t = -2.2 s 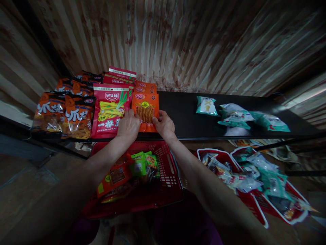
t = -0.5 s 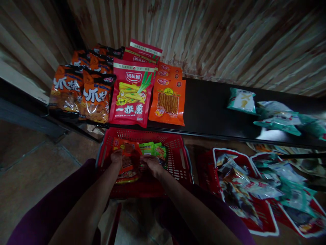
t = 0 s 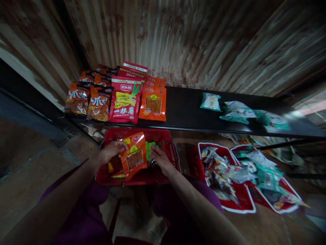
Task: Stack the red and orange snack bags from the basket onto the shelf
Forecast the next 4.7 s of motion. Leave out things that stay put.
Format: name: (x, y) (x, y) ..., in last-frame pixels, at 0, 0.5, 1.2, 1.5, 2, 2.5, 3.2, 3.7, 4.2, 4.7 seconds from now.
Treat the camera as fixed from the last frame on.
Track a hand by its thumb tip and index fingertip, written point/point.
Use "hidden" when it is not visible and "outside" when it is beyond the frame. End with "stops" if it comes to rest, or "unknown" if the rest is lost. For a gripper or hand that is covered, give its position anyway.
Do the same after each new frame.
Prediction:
orange snack packet: (133, 156) (138, 164) (139, 158) (141, 158) (145, 154) (146, 157) (145, 154) (147, 150) (140, 145) (143, 147)
left hand: (126, 150)/(127, 149) (128, 154)/(128, 154) (130, 146)/(130, 140) (131, 145)/(131, 143) (138, 146)/(137, 144) (139, 152)/(139, 151) (139, 151)/(138, 151) (138, 158)/(140, 156) (134, 154)/(136, 150) (138, 156)/(139, 153)
right hand: (149, 153)/(151, 148) (147, 164)/(143, 163) (145, 153)/(144, 155) (147, 149)/(145, 152) (153, 143)/(152, 144) (154, 143)/(154, 143) (153, 148)/(153, 144) (155, 146)/(156, 142) (149, 156)/(148, 148) (147, 155)/(147, 143)

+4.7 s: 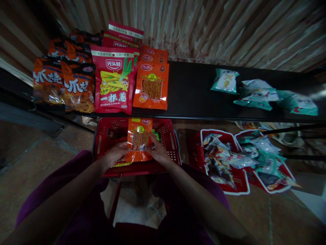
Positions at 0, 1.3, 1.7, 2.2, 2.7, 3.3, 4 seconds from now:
orange snack packet: (140, 140) (141, 145) (137, 148) (136, 149) (138, 146) (137, 148) (143, 153)
left hand: (133, 151)/(135, 147) (133, 144)/(136, 143) (122, 133)/(120, 133) (124, 136)/(121, 135) (129, 143)/(129, 141) (130, 144)/(129, 141) (134, 147)/(134, 145)
right hand: (145, 148)/(145, 135) (143, 148)/(143, 146) (141, 152)/(141, 149) (141, 154)/(140, 150) (142, 150)/(142, 147) (148, 140)/(148, 140) (154, 135)/(156, 136)

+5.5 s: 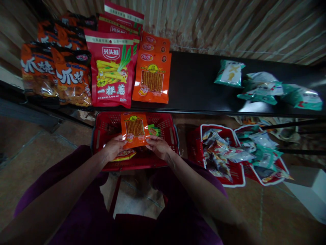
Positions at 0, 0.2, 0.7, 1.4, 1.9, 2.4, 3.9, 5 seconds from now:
orange snack packet: (135, 130) (135, 130) (134, 131) (139, 134) (138, 137) (138, 145) (154, 77) (153, 78)
left hand: (129, 143)/(131, 136) (129, 143)/(130, 135) (128, 145)/(129, 136) (130, 147)/(132, 140) (132, 148)/(134, 142) unknown
right hand: (145, 141)/(147, 138) (145, 140)/(148, 138) (145, 142)/(146, 139) (148, 137)/(149, 136) (147, 141)/(150, 140) (147, 150)/(149, 149) (166, 81)/(164, 82) (173, 77)/(170, 78)

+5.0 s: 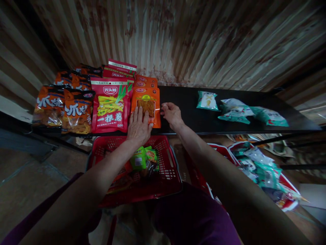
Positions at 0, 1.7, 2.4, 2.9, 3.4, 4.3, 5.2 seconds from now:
right hand: (162, 106)/(160, 106) (157, 95)/(157, 94) (156, 92)/(156, 92) (157, 91)/(156, 91) (159, 91)/(159, 90) (155, 92)/(159, 93) (159, 90)/(160, 91)

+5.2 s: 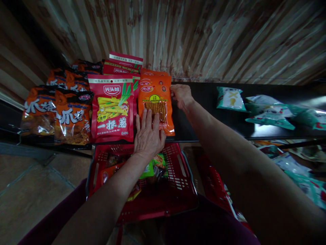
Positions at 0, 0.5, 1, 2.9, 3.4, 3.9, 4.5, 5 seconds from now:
orange snack packet: (110, 174) (110, 174) (110, 174) hidden hidden (124, 169) (134, 191) (143, 176)

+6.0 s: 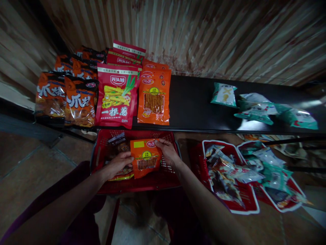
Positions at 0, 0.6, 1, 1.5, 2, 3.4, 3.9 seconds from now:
orange snack packet: (146, 158) (142, 160) (139, 157) (142, 153) (139, 150) (139, 148) (139, 152)
left hand: (136, 158)/(139, 158) (130, 151)/(132, 148) (127, 149)/(128, 147) (133, 156)/(135, 151) (132, 158)/(134, 148) (134, 157)/(135, 147) (141, 162)/(143, 153)
right hand: (154, 141)/(155, 143) (151, 144)/(150, 145) (150, 148)/(150, 148) (153, 147)/(154, 147) (149, 150)/(150, 145) (146, 156)/(144, 142) (141, 155)/(136, 149)

